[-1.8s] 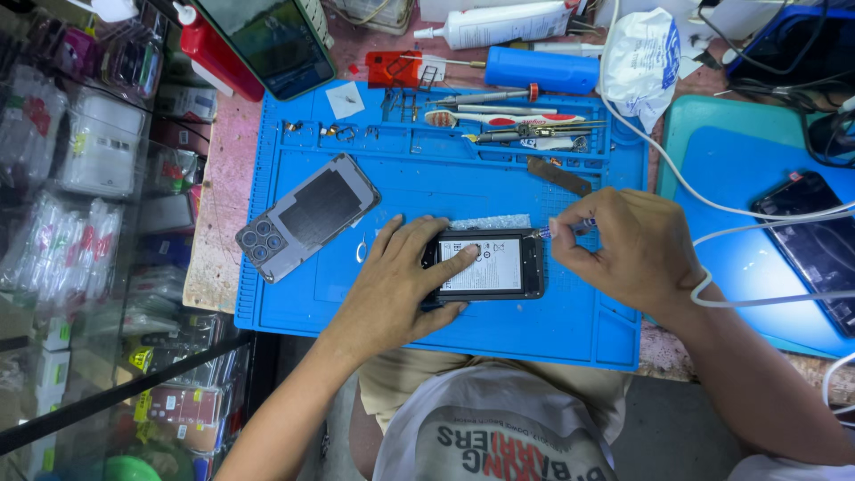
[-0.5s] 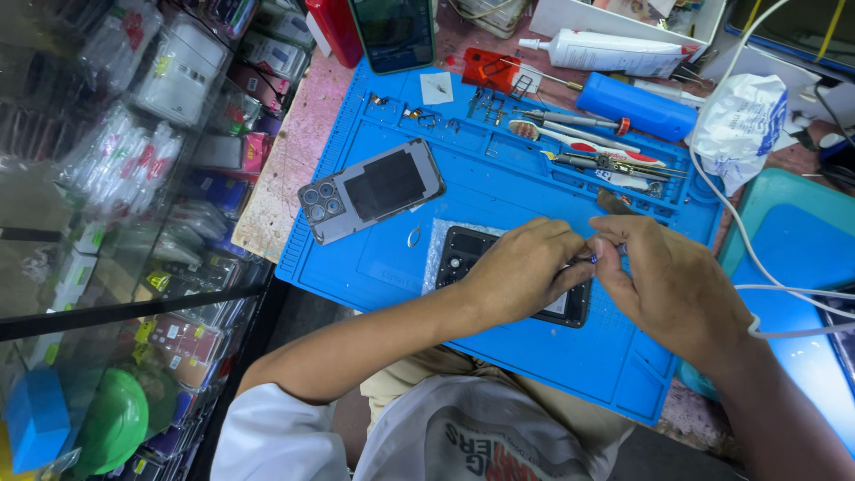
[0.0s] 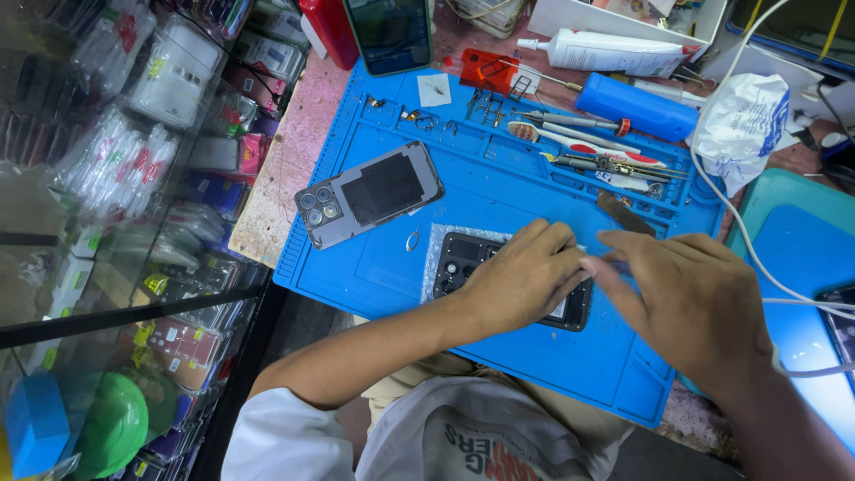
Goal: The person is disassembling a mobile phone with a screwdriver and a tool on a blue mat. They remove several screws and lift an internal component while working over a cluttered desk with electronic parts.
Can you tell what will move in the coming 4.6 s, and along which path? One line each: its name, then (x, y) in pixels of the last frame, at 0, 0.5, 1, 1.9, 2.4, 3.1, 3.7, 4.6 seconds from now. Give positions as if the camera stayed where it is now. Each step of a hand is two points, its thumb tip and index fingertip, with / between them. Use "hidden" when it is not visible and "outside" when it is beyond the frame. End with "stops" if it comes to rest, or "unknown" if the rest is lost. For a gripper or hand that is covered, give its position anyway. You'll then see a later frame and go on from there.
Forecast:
small blue precision screwdriver: (608, 261) (613, 265) (615, 262) (718, 238) (700, 247) (659, 270) (639, 266) (634, 264)
left hand: (587, 280)/(578, 267) (580, 281)/(580, 263) (568, 267)/(583, 240) (582, 276)/(581, 257) (557, 190)/(574, 168) (546, 333)/(574, 283) (534, 331)/(566, 270) (577, 331)/(582, 266)
right hand: (596, 275)/(611, 244) (602, 272)/(608, 231) (597, 262)/(615, 225) (708, 241)/(740, 206) (677, 244)/(717, 233) (632, 270)/(672, 255) (615, 270)/(650, 254) (618, 275)/(641, 247)

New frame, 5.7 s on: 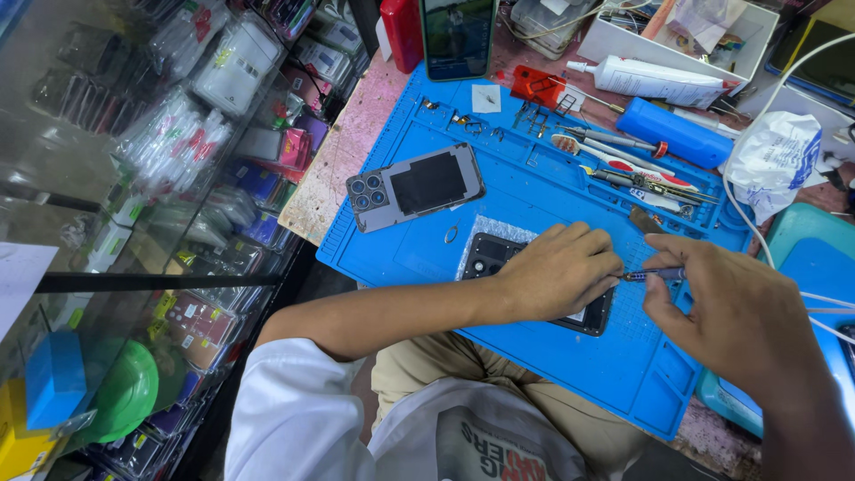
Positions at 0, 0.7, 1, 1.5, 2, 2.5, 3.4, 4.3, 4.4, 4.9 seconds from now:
opened black phone with white battery label: (537, 285) (532, 285) (537, 286) (544, 286) (552, 294) (545, 280) (540, 279) (549, 275) stops
small blue precision screwdriver: (655, 274) (637, 279) (651, 271) (669, 277) (695, 280) (656, 292) (631, 300) (637, 287) (631, 301) (643, 282)
left hand: (615, 290)/(615, 275) (600, 286)/(598, 276) (590, 287)/(607, 277) (604, 290)/(608, 276) (674, 82)/(702, 45) (543, 323)/(568, 278) (542, 327)/(565, 250) (529, 316)/(509, 199) (522, 315)/(508, 201) (524, 316)/(514, 207)
right hand: (649, 286)/(658, 250) (644, 270)/(663, 262) (649, 283)/(654, 260) (664, 284)/(688, 272) (681, 280)/(712, 271) (641, 299)/(664, 288) (615, 308)/(631, 297) (625, 294)/(631, 267) (614, 309)/(627, 295) (631, 297)/(639, 270)

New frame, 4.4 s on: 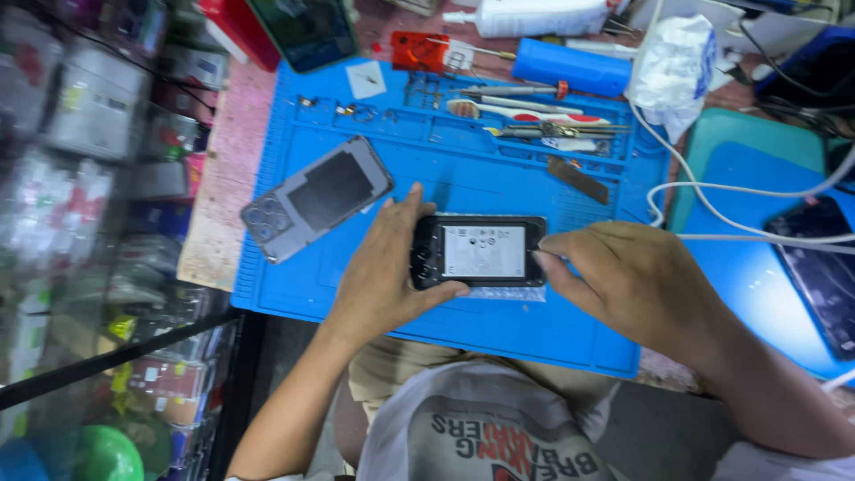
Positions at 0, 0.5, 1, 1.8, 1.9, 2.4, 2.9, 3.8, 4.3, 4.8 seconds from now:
small blue precision screwdriver: (558, 257) (562, 235) (560, 240) (552, 245) (546, 252) (540, 255) hidden hidden hidden (578, 240)
left hand: (464, 295)/(413, 184) (465, 296)/(421, 189) (465, 296)/(435, 200) (465, 298)/(439, 213) (465, 297)/(441, 213) (473, 298)/(450, 215) (521, 256)/(522, 237) (514, 250)/(512, 237) (481, 42)/outside (484, 303)/(503, 255)
right hand: (545, 269)/(552, 251) (556, 253)/(555, 224) (552, 255)/(546, 225) (554, 261)/(538, 221) (550, 255)/(531, 233) (536, 257)/(500, 194) (548, 274)/(538, 230) (580, 246)/(582, 228) (590, 221)/(589, 186) (560, 245)/(586, 231)

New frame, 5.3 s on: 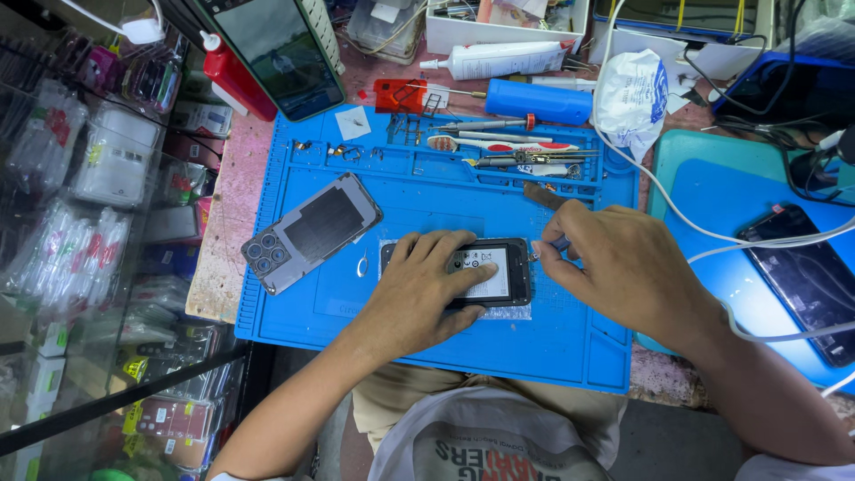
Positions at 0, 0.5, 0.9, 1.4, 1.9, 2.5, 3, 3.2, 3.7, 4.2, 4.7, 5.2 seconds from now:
small blue precision screwdriver: (556, 249) (552, 256) hidden hidden hidden (545, 254) (532, 258) (528, 248) (545, 253) (557, 197) (561, 237) (551, 249)
left hand: (477, 316)/(491, 270) (475, 315)/(489, 269) (522, 287)/(527, 243) (520, 267)/(517, 240) (514, 265)/(522, 243) (521, 274)/(516, 261) (520, 273)/(520, 255) (513, 270)/(513, 255) (512, 258)/(516, 247) (519, 138)/(514, 128) (474, 315)/(498, 257) (468, 306)/(485, 254)
right hand: (542, 253)/(558, 234) (538, 267)/(550, 252) (538, 278)/(540, 263) (529, 249)/(543, 241) (524, 258)/(539, 239) (538, 252)/(536, 219) (547, 273)/(519, 231) (534, 262)/(511, 223) (543, 271)/(540, 241) (565, 222)/(579, 211) (547, 245)/(575, 231) (535, 256)/(559, 241)

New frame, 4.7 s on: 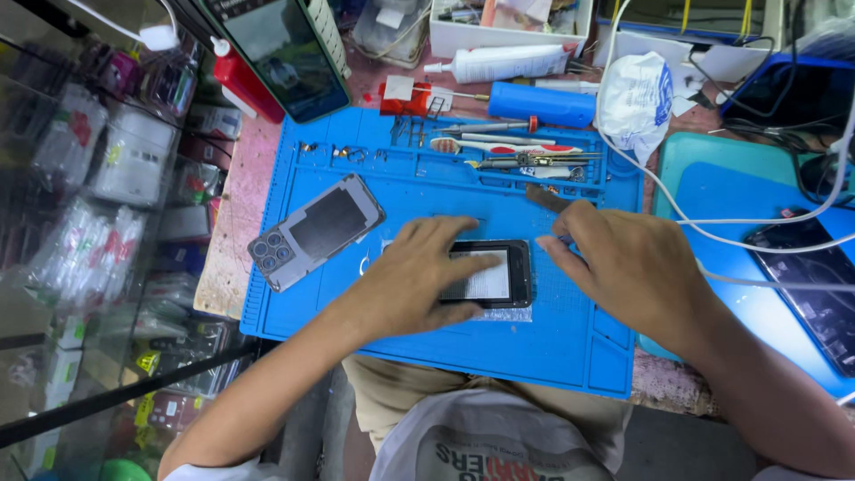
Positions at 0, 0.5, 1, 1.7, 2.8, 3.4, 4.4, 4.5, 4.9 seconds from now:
small blue precision screwdriver: (561, 240) (551, 252) (547, 254) (544, 255) (538, 253) (544, 248) hidden hidden hidden
left hand: (473, 315)/(498, 259) (469, 307)/(487, 257) (468, 307)/(487, 258) (470, 306)/(489, 258) (522, 276)/(535, 250) (517, 277)/(524, 256) (516, 235)/(508, 228) (516, 262)/(512, 256) (516, 262)/(512, 256)
right hand: (547, 248)/(575, 234) (535, 259)/(559, 244) (529, 263)/(555, 246) (537, 259)/(534, 224) (536, 267)/(524, 229) (551, 260)/(564, 235) (578, 249)/(600, 243) (577, 250)/(598, 242) (568, 251)/(600, 249)

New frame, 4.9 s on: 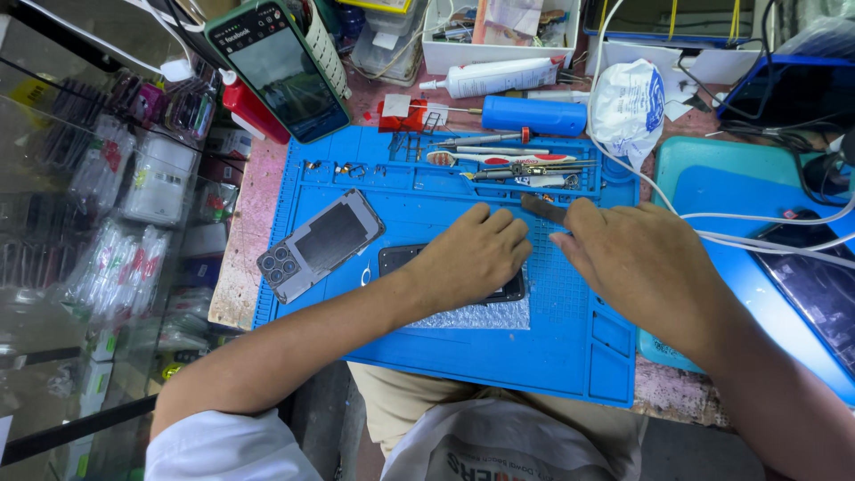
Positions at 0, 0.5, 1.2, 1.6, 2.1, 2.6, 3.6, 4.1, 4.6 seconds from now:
opened black phone with white battery label: (452, 274) (452, 274) (445, 272) (445, 270) (445, 271) (446, 270) (446, 270) (435, 265) (421, 267)
small blue precision screwdriver: hidden hidden (529, 284) (525, 282) (524, 287) (518, 296) (501, 290) (521, 284) (509, 295)
left hand: (510, 259)/(507, 253) (453, 232)/(473, 194) (456, 316)/(477, 279) (456, 314)/(477, 277) (455, 313)/(476, 279) (455, 311)/(476, 277) (457, 314)/(477, 279) (460, 309)/(464, 271) (449, 307)/(455, 269)
right hand: (559, 244)/(591, 241) (555, 236)/(577, 235) (519, 294)/(537, 278) (518, 292)/(536, 276) (514, 300)/(530, 283) (516, 312)/(533, 298) (504, 310)/(496, 278) (531, 301)/(564, 300) (538, 324)/(541, 310)

